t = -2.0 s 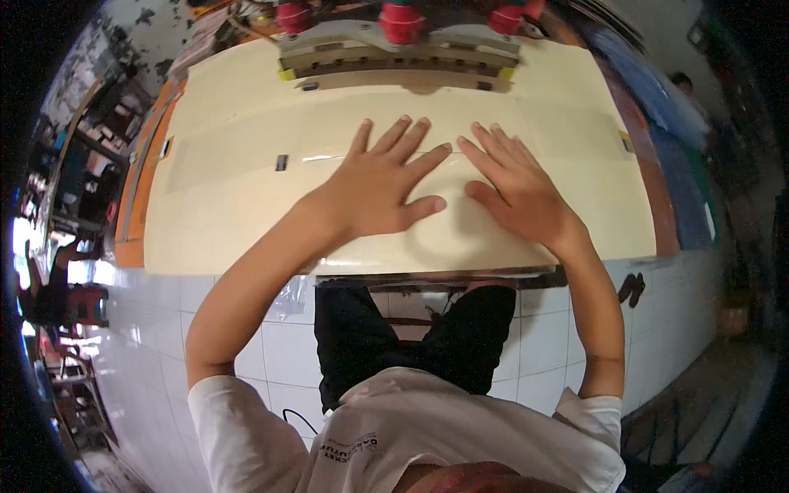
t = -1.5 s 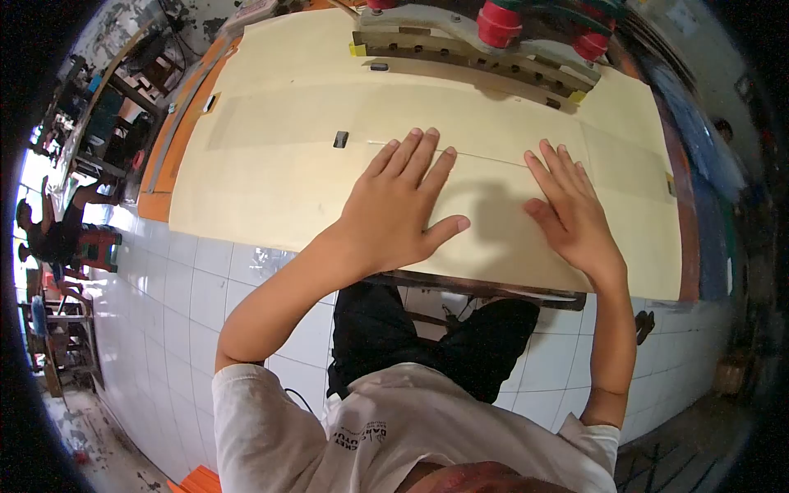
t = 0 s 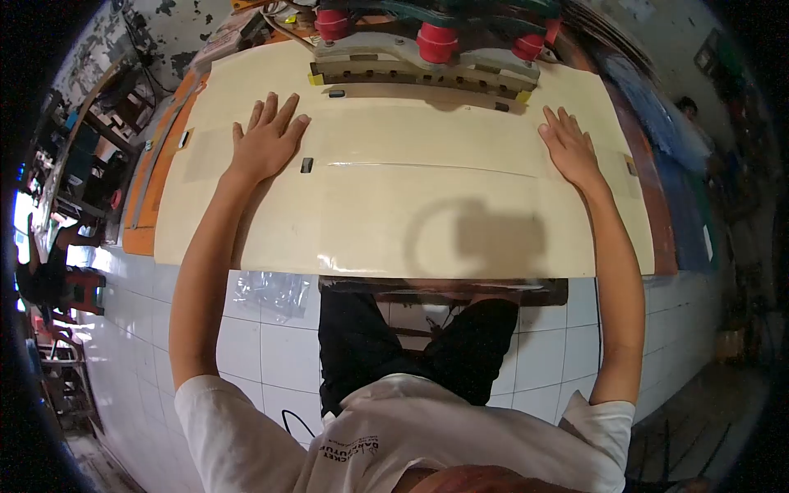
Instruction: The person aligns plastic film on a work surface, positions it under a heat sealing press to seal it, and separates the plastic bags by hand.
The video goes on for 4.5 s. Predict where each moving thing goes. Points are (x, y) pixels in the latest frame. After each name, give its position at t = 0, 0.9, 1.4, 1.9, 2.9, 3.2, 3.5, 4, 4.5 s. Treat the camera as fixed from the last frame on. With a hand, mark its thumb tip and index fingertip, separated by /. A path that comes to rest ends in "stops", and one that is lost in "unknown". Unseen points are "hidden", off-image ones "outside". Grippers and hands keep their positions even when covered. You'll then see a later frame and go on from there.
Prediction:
left hand: (304, 120)/(291, 97) (302, 117)/(287, 93) (306, 113)/(306, 87) (314, 110)/(309, 90) (313, 106)/(306, 87) (312, 106)/(305, 87) (314, 102)/(308, 97) (316, 132)/(324, 106) (320, 129)/(325, 102)
right hand: (542, 128)/(548, 109) (519, 129)/(539, 104) (522, 121)/(541, 95) (523, 125)/(521, 108) (528, 123)/(533, 108) stops

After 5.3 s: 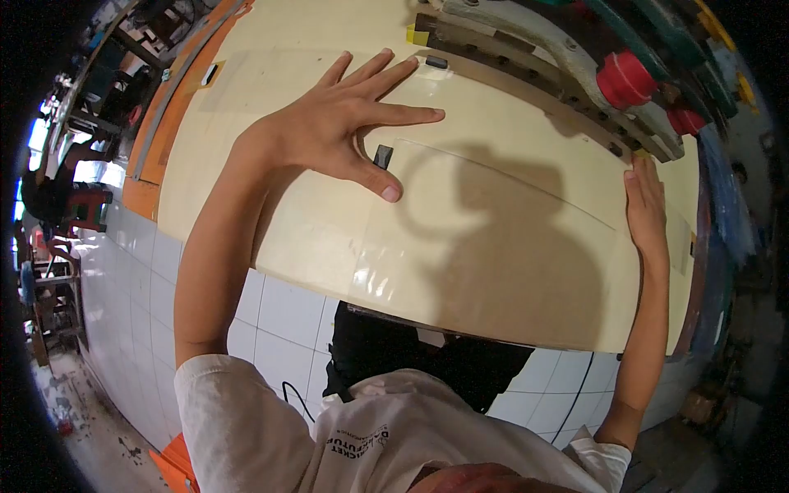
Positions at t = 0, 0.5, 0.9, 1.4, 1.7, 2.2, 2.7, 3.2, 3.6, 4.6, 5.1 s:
long clear plastic film strip: (515, 133) (516, 134) (517, 135) (533, 153) (531, 152) (532, 151) (518, 136) (518, 135) (521, 134) (524, 144) (524, 144)
left hand: (383, 208)/(432, 115) (384, 206)/(432, 113) (386, 207)/(430, 111) (388, 211)/(432, 115) (385, 213)/(428, 115) (389, 213)/(431, 114) (382, 211)/(429, 111) (380, 209)/(429, 110) (381, 189)/(419, 94) (362, 112)/(385, 54) (360, 113)/(384, 57)

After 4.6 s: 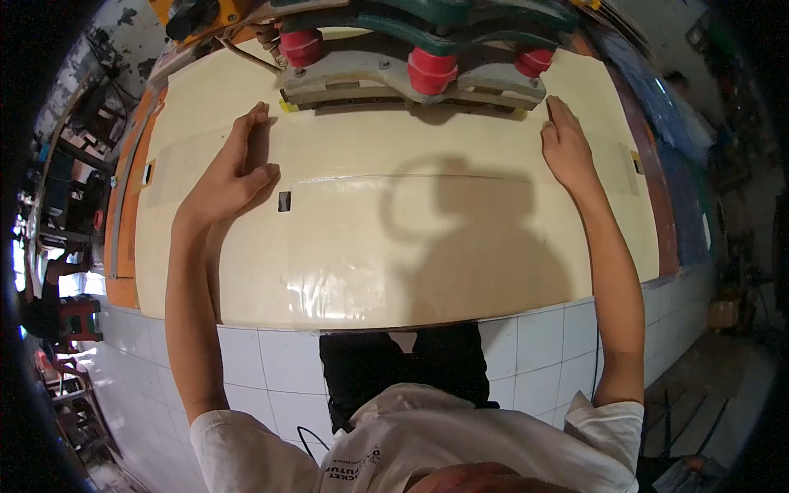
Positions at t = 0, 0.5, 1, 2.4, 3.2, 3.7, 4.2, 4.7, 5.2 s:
left hand: (262, 171)/(267, 116) (261, 172)/(267, 118) (265, 172)/(268, 123) (207, 111)/(217, 103) (226, 125)/(229, 124) (228, 128)/(230, 129) stops
right hand: (550, 123)/(553, 98) (549, 122)/(552, 98) (548, 123)/(550, 98) (627, 113)/(618, 104) (683, 223)/(690, 232) (689, 235)/(695, 244) (693, 241)/(701, 250) (698, 241)/(699, 252) (700, 246)/(700, 250)

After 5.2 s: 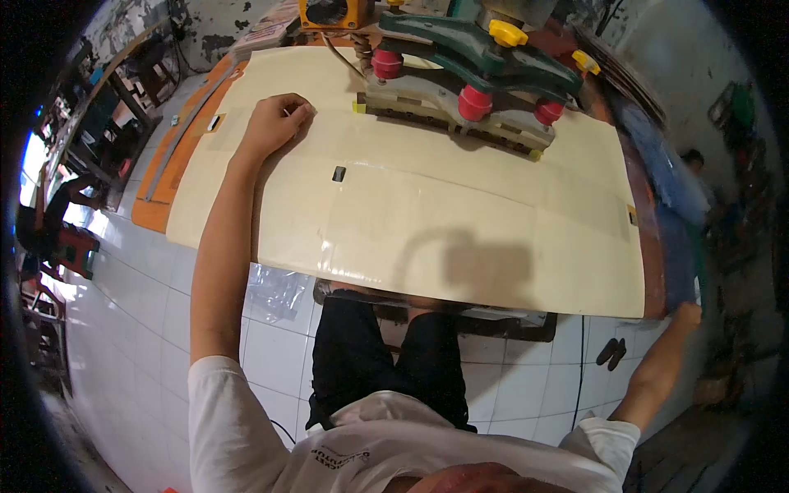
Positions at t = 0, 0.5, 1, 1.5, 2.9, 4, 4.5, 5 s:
wide clear plastic sheet: hidden (692, 262) (706, 231) (716, 207) (663, 202) (424, 338) (438, 333) (436, 293)
left hand: (305, 109)/(308, 110) (307, 108)/(307, 111) (307, 110)/(307, 111) (307, 111)/(307, 111) (306, 149)/(302, 131) (358, 303)/(336, 252) (349, 278)/(322, 230) (352, 221)/(341, 187)
right hand: (689, 304)/(689, 308) (712, 272)/(709, 269) (732, 210)/(729, 205) (750, 173)/(746, 170) (748, 125)/(738, 118) (476, 371)/(495, 349) (568, 303)/(554, 287) (535, 223)/(528, 211)

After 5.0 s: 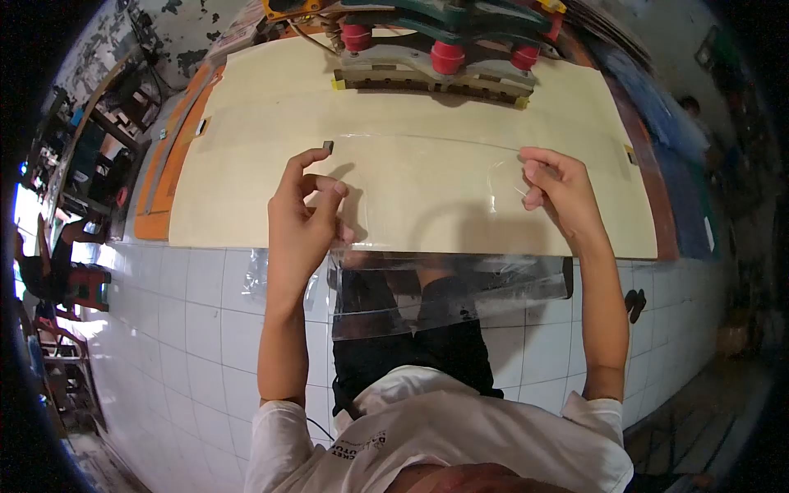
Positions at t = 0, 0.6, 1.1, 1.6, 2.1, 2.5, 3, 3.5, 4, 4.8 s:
wide clear plastic sheet: (438, 246) (443, 225) (433, 216) (427, 199) (426, 184) (424, 183) stops
left hand: (342, 185)/(327, 155) (356, 150)/(346, 124) (344, 135)/(336, 115) (348, 132)/(343, 123) (343, 118)/(330, 108) (348, 112)/(329, 105) (346, 111)/(328, 105) (345, 115)/(329, 105) (345, 108)/(328, 101) (346, 108)/(328, 100)
right hand: (528, 166)/(521, 156) (536, 162)/(531, 151) (532, 153)/(527, 143) (520, 139)/(514, 136) (521, 123)/(516, 124) (519, 122)/(515, 124) (519, 120)/(515, 122) stops

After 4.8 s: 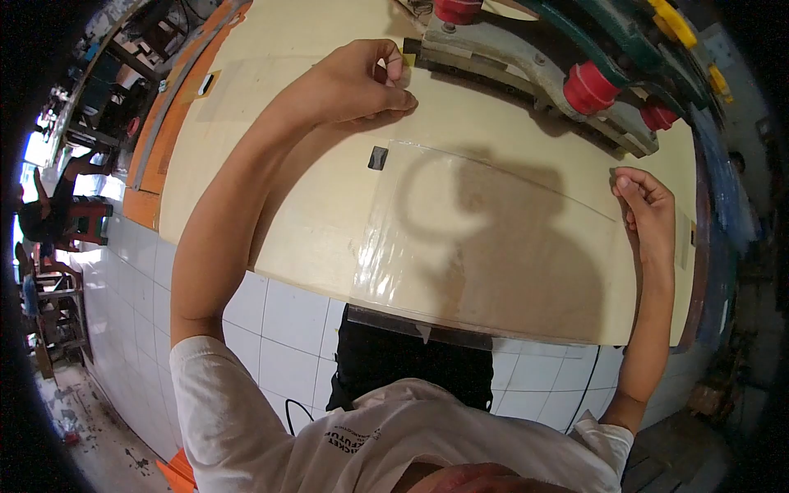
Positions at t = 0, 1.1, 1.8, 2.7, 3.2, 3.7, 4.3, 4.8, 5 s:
left hand: (415, 100)/(390, 81) (406, 98)/(409, 91) (416, 98)/(413, 89) (411, 98)/(401, 83) (411, 100)/(392, 83) (409, 101)/(387, 83) (410, 101)/(386, 79) (408, 104)/(404, 89) (411, 103)/(405, 88)

